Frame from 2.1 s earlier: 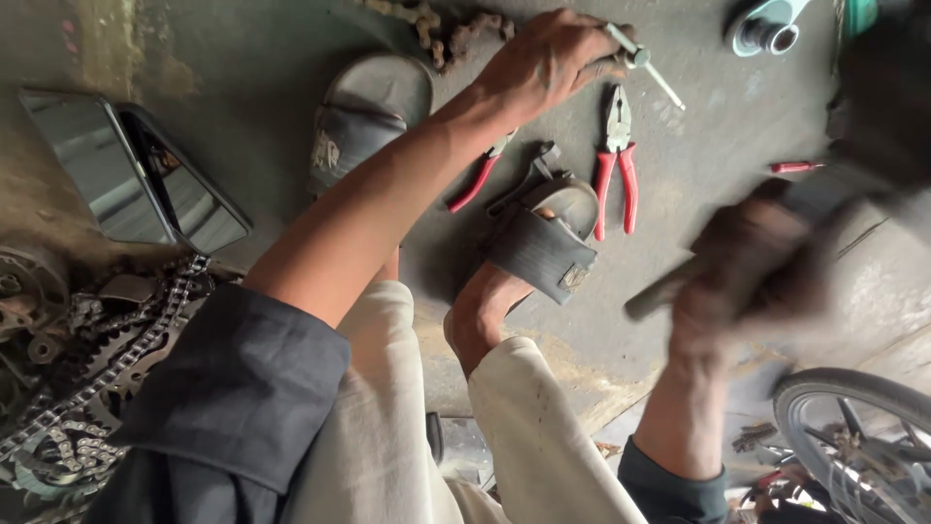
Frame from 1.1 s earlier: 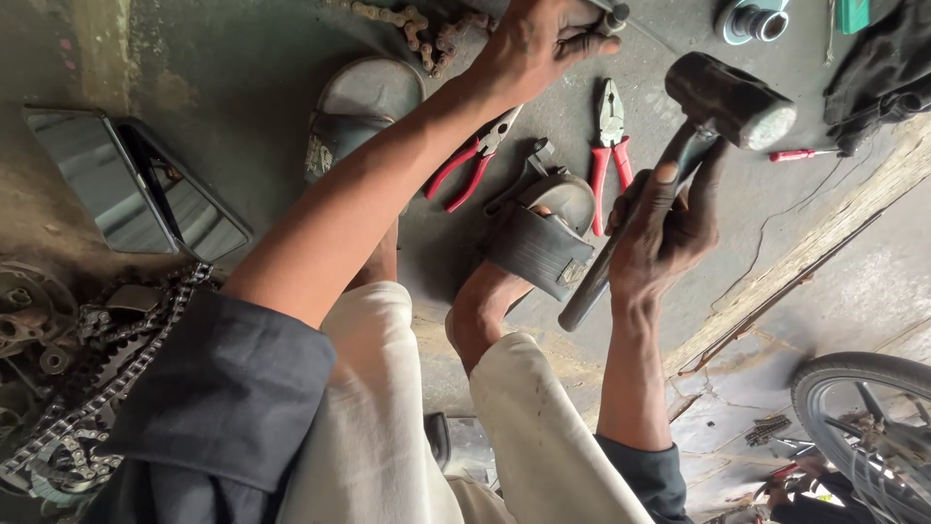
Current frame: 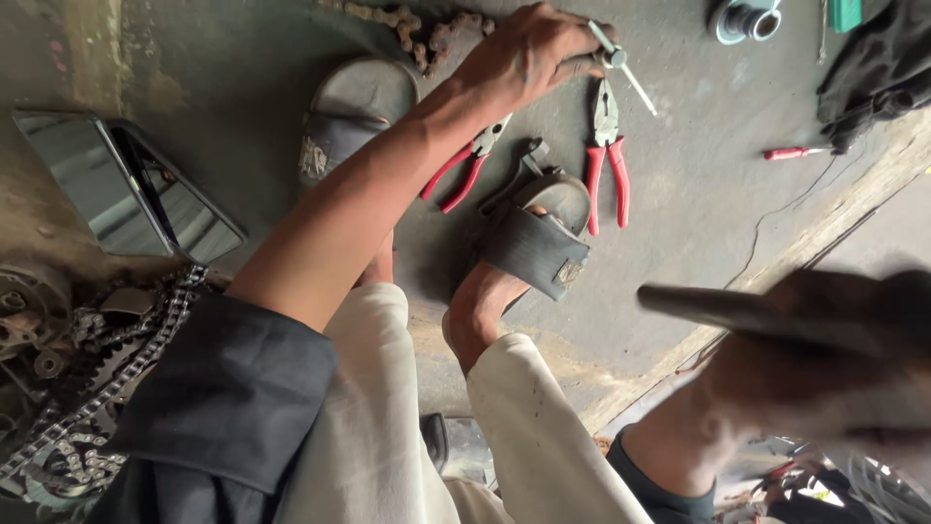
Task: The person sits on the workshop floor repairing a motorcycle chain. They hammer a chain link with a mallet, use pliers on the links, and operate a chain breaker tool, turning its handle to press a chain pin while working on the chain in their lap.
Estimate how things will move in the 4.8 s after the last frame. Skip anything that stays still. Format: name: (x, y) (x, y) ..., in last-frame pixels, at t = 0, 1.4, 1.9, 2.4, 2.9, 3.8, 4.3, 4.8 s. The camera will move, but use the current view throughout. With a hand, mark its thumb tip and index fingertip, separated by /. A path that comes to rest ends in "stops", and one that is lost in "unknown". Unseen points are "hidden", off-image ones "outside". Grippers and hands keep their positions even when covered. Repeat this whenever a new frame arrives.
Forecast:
steel-handled hammer: (858, 332) (687, 163) (784, 446) stops
chain breaker with T-handle: (602, 60) (545, 177) (541, 174) (544, 179) (544, 179) (613, 208) (837, 397) hidden
rusty motorcycle chain: (404, 26) (404, 26) (366, 23) (337, 50) (349, 120) hidden hidden hidden
left hand: (601, 68)/(611, 43) (533, 169)/(535, 157) (525, 176)/(536, 151) (592, 104)/(602, 67) (611, 122)/(608, 98) outside outside outside/(636, 522)
right hand: (798, 263)/(773, 257) (658, 126)/(675, 115) (584, 70)/(584, 56) (625, 97)/(622, 91) (569, 154)/(583, 135) (590, 214)/(606, 200) (609, 187)/(642, 148) unknown

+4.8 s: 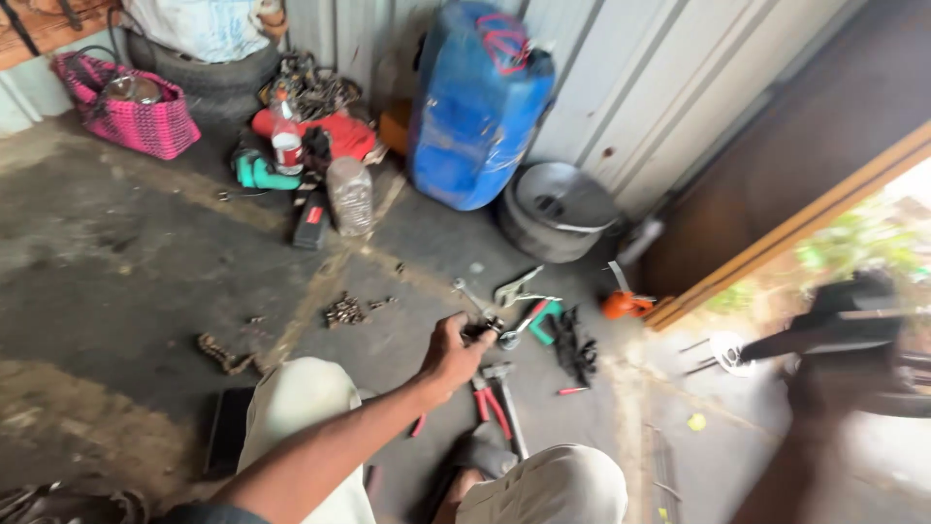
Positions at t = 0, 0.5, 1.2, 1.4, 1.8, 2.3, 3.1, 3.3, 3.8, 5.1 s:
chain breaker with T-handle: (844, 335) (699, 346) (549, 357) (546, 365) (538, 371) (544, 367) (544, 361) (538, 365) (538, 363) (678, 358)
rusty motorcycle chain: (250, 364) (275, 343) (383, 366) (366, 337) (384, 331) (400, 329) (405, 325) (405, 328) (413, 327) (596, 350)
left hand: (493, 332)/(488, 331) (574, 289)/(568, 290) (516, 328)/(508, 312) (520, 326)/(517, 313) (519, 355)/(529, 323) (534, 360)/(557, 341) (520, 359)/(548, 344) (530, 344)/(542, 348) (529, 340)/(539, 343) (588, 381)/(595, 301)
right hand: (746, 356)/(770, 330) outside (543, 363)/(543, 344) (548, 372)/(552, 351) (542, 379)/(547, 345) (551, 378)/(552, 351) (546, 369)/(543, 348) (537, 373)/(537, 349) (534, 370)/(537, 346) (693, 356)/(684, 363)

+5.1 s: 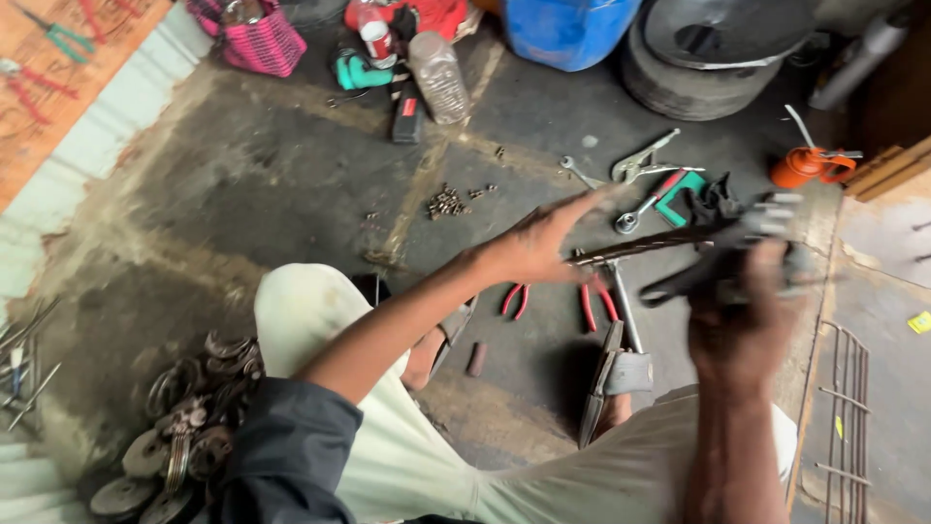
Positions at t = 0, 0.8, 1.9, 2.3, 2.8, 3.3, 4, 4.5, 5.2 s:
chain breaker with T-handle: (742, 255) (843, 401) (554, 296) (558, 291) (541, 289) (546, 286) (545, 274) (526, 270) (537, 273)
rusty motorcycle chain: (633, 247) (635, 373) (466, 249) (473, 235) (470, 233) (468, 242) (464, 241) (472, 233) (489, 228)
left hand: (605, 288)/(623, 182) (623, 371)/(615, 365) (529, 279)/(551, 260) (536, 279)/(556, 270) (520, 275)/(547, 261) (524, 273)/(548, 268) (533, 262)/(544, 255) (507, 245)/(518, 237) (513, 255)/(524, 250)
right hand: (765, 251)/(752, 262) (825, 401)/(821, 418) (559, 309)/(559, 290) (556, 300)/(565, 287) (543, 296)/(552, 283) (541, 296)/(552, 282) (542, 284)/(543, 272) (568, 330)/(598, 270) (585, 315)/(584, 286)

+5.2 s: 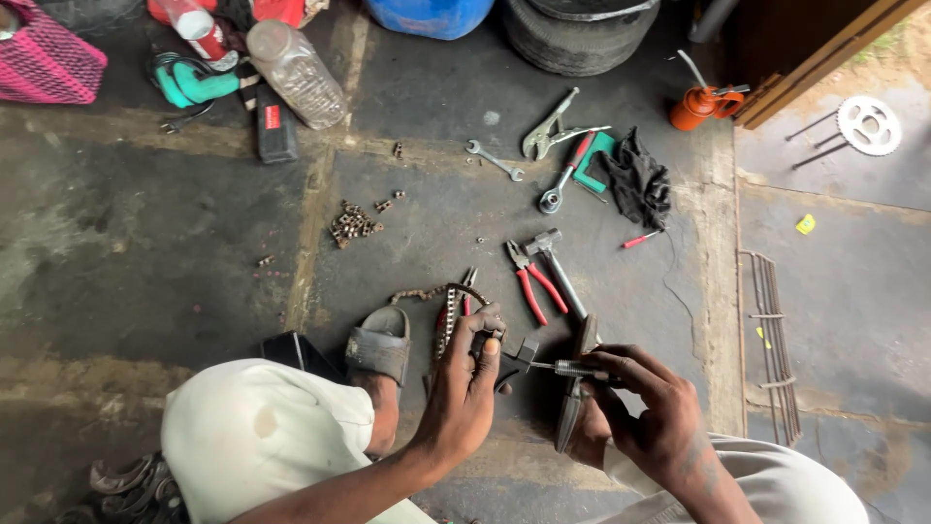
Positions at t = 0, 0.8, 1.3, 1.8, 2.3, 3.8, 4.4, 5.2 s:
chain breaker with T-handle: (524, 354) (506, 333) (490, 328) (498, 326) (507, 331) (504, 338) stops
rusty motorcycle chain: (449, 309) (406, 359) (384, 377) (394, 365) (399, 360) stops
left hand: (491, 340)/(498, 325) (476, 317)/(481, 301) (457, 318)/(457, 298) (462, 320)/(464, 301) (470, 328)/(474, 307) (471, 332)/(475, 309) stops
right hand: (593, 392)/(583, 358) (563, 365)/(561, 340) (553, 363)/(550, 340) (554, 361)/(554, 332) (567, 355)/(560, 335) (563, 364)/(575, 305) (558, 365)/(547, 347) (565, 360)/(558, 383)

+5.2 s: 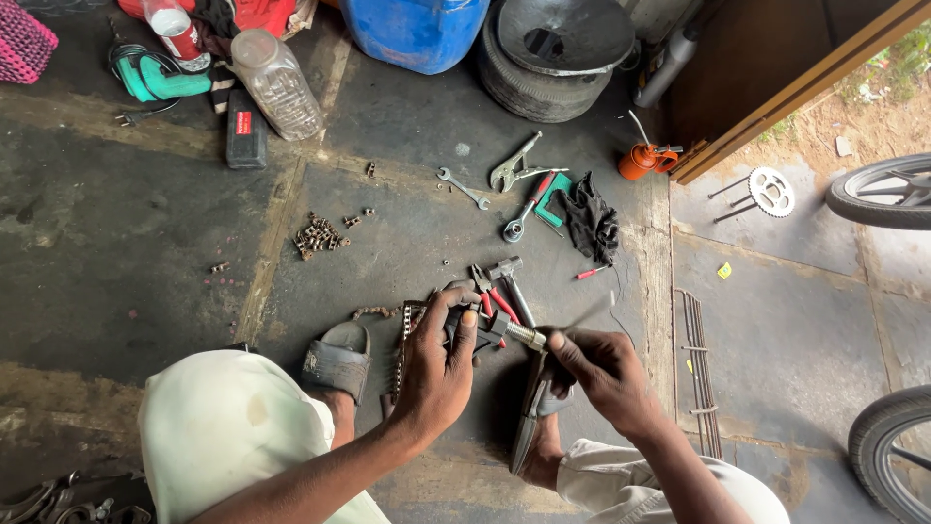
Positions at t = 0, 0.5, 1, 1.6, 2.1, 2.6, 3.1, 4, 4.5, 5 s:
chain breaker with T-handle: (498, 326) (498, 330) (502, 335) (498, 323) (499, 329) (506, 333) (506, 337) (504, 329) (501, 319) (510, 342)
rusty motorcycle chain: (406, 329) (412, 319) (418, 309) (401, 311) (402, 309) (413, 305) (414, 303) (409, 303) (405, 305) (417, 301)
left hand: (474, 316)/(473, 294) (474, 317)/(474, 297) (478, 322)/(487, 306) (471, 310)/(479, 293) (474, 316)/(481, 297) (482, 321)/(489, 311) (481, 320)/(489, 310) (480, 320)/(491, 307) (475, 311)/(485, 300) (487, 325)/(495, 318)
right hand: (554, 343)/(544, 368) (573, 323)/(601, 272) (555, 335)/(560, 284) (540, 374)/(528, 386) (558, 358)/(562, 364) (576, 323)/(587, 278) (575, 315)/(570, 288) (553, 365)/(545, 335) (549, 416)/(542, 394) (567, 328)/(569, 292)

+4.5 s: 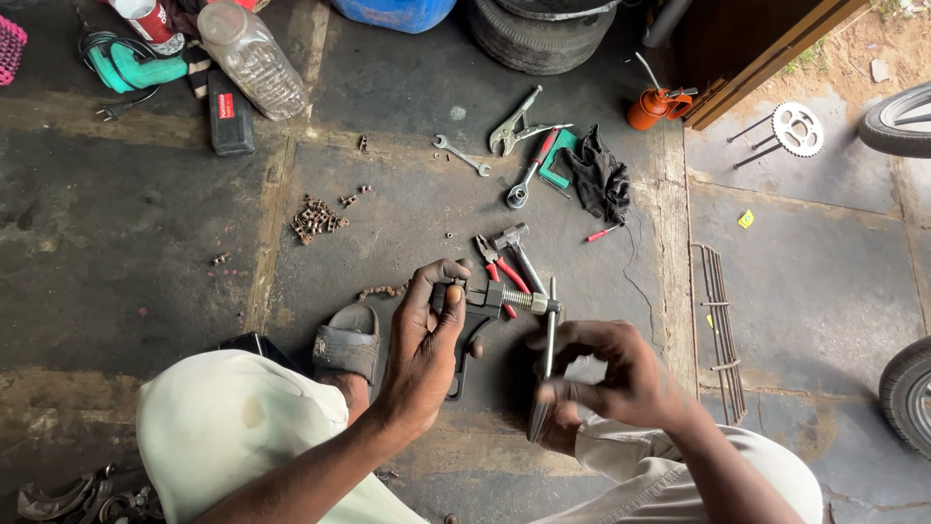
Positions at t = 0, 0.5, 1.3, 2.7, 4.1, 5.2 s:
chain breaker with T-handle: (492, 297) (506, 318) (498, 302) (507, 314) (535, 353) (543, 307)
rusty motorcycle chain: (390, 291) (404, 284) (392, 290) (416, 303) (428, 278) (444, 264)
left hand: (464, 291)/(474, 279) (478, 304)/(487, 295) (467, 291)/(477, 280) (495, 337)/(482, 280) (554, 386)/(500, 326) (563, 325)/(523, 295)
right hand: (548, 393)/(541, 369) (566, 299)/(568, 260) (541, 377)/(539, 374) (545, 342)/(534, 322) (594, 352)/(577, 315) (602, 320)/(598, 265)

